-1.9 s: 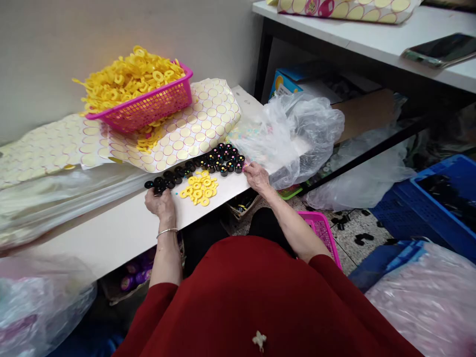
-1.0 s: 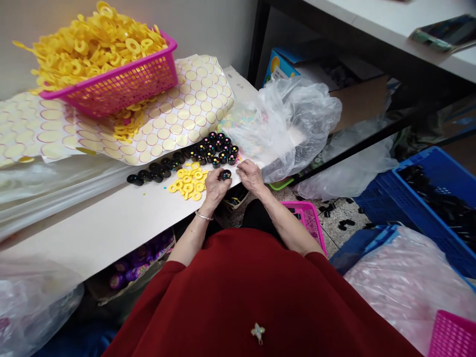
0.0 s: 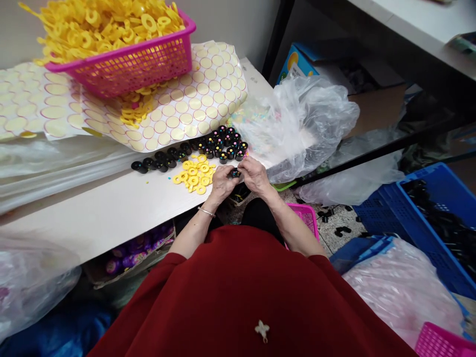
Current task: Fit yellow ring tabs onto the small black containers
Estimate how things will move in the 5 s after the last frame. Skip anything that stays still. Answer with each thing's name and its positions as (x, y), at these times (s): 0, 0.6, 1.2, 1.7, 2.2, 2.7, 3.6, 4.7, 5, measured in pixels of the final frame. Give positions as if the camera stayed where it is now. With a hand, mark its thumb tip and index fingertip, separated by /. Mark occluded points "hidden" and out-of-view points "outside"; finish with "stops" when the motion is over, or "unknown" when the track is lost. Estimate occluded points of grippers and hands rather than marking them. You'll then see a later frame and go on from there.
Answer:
small black container: (234, 174) (233, 174) (232, 175) (232, 173) (233, 166) (230, 162) stops
small black container: (139, 167) (139, 167) (139, 167) (139, 167) (139, 167) (139, 167) hidden (232, 174) (233, 174)
left hand: (237, 178)/(237, 171) (235, 177)/(236, 173) (235, 176)/(236, 173) (236, 176)/(236, 171) (233, 174)/(232, 162) (168, 172)/(152, 167) unknown
right hand: (239, 168)/(236, 171) (237, 170)/(234, 175) (235, 172)/(232, 176) (238, 171)/(236, 172) (234, 168)/(234, 166) (238, 169)/(239, 167) (250, 159)/(245, 162) (247, 166)/(244, 168) (238, 168)/(235, 171)

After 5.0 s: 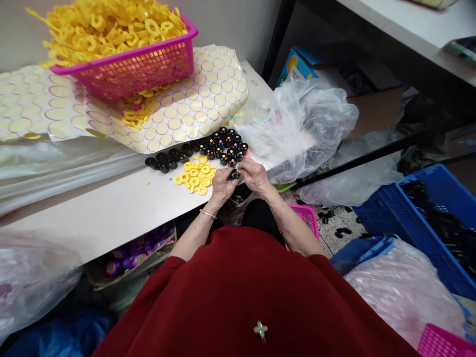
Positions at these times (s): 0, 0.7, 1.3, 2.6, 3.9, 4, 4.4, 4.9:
small black container: (152, 163) (152, 163) (152, 163) (151, 164) (230, 180) stops
left hand: (238, 177)/(236, 170) (237, 178)/(237, 173) (231, 173)/(229, 167) (169, 167)/(161, 165) (235, 182)/(232, 178) (234, 182)/(232, 178) (230, 182)/(231, 179) (233, 180)/(230, 175)
right hand: (239, 169)/(236, 172) (235, 174)/(232, 177) (250, 157)/(246, 153) (253, 159)/(248, 158) (235, 174)/(233, 177) (232, 176)/(230, 180) (230, 177)/(229, 183) (240, 173)/(240, 174)

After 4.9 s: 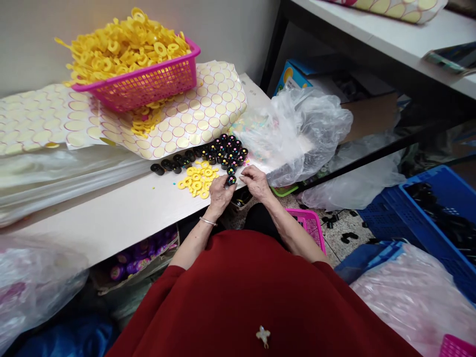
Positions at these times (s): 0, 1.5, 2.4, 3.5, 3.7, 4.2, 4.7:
small black container: (231, 180) (227, 169) stops
small black container: hidden hidden (236, 180) (236, 181) (235, 174) (235, 170) (235, 170)
left hand: (234, 184)/(231, 178) (178, 168)/(171, 172) (237, 184)/(233, 183) (236, 184)/(234, 182) (233, 187)/(230, 181) (162, 176)/(150, 172) unknown
right hand: (241, 176)/(241, 177) (248, 174)/(246, 174) (244, 174)/(244, 177) (238, 185)/(238, 181) (237, 179)/(237, 178) (248, 168)/(246, 168) (250, 170)/(248, 170)

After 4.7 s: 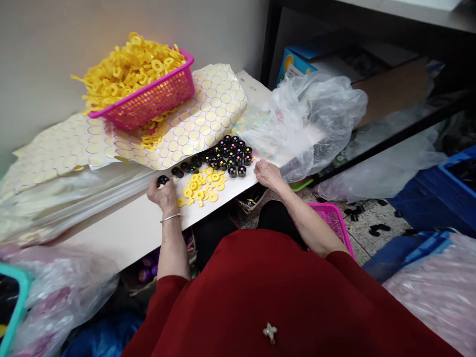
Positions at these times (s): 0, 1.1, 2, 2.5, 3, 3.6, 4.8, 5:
small black container: hidden (238, 185) (238, 172) stops
small black container: (177, 173) (177, 173) (177, 173) (177, 173) (171, 175) (234, 186) stops
right hand: (256, 169)/(254, 169) (242, 180)/(241, 185) (247, 171)/(245, 172) (252, 159)/(248, 158) (257, 165)/(254, 166) (258, 171)/(255, 172) (258, 168)/(256, 172) (244, 178)/(242, 181)

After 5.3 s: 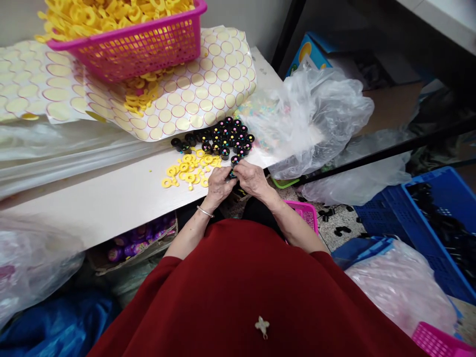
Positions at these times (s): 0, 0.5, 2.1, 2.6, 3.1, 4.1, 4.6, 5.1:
small black container: (233, 174) (232, 174) (229, 161) (229, 161) (229, 161) hidden hidden hidden
small black container: hidden hidden (174, 143) (173, 143) (165, 145) (250, 170) stops
left hand: (233, 177)/(234, 171) (234, 176)/(234, 170) (176, 149)/(174, 145) (179, 147)/(176, 142) (176, 148)/(167, 143) (253, 173)/(250, 166) (252, 172)/(246, 162) (250, 173)/(249, 165)
right hand: (236, 170)/(232, 176) (234, 172)/(231, 175) (254, 147)/(246, 148) (256, 153)/(251, 154) (258, 156)/(254, 155) (260, 163)/(256, 163) (258, 161)/(254, 164) (251, 167)/(247, 172)

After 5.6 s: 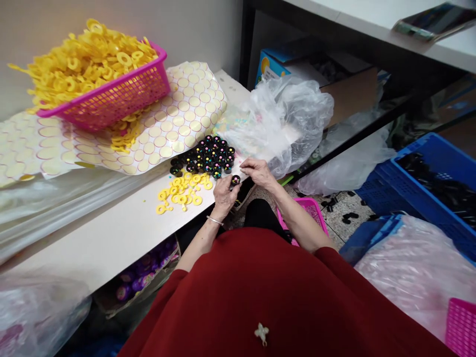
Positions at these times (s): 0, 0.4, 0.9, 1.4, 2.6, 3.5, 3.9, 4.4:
small black container: hidden hidden hidden hidden (219, 196) (221, 183) stops
left hand: (239, 183)/(235, 175) (234, 181)/(227, 173) (180, 173)/(170, 175) unknown
right hand: (241, 168)/(239, 170) (242, 164)/(236, 165) (243, 168)/(238, 169) (243, 168)/(239, 171) (224, 194)/(221, 195) (243, 165)/(236, 164) (238, 159)/(233, 154) (238, 158)/(235, 159)

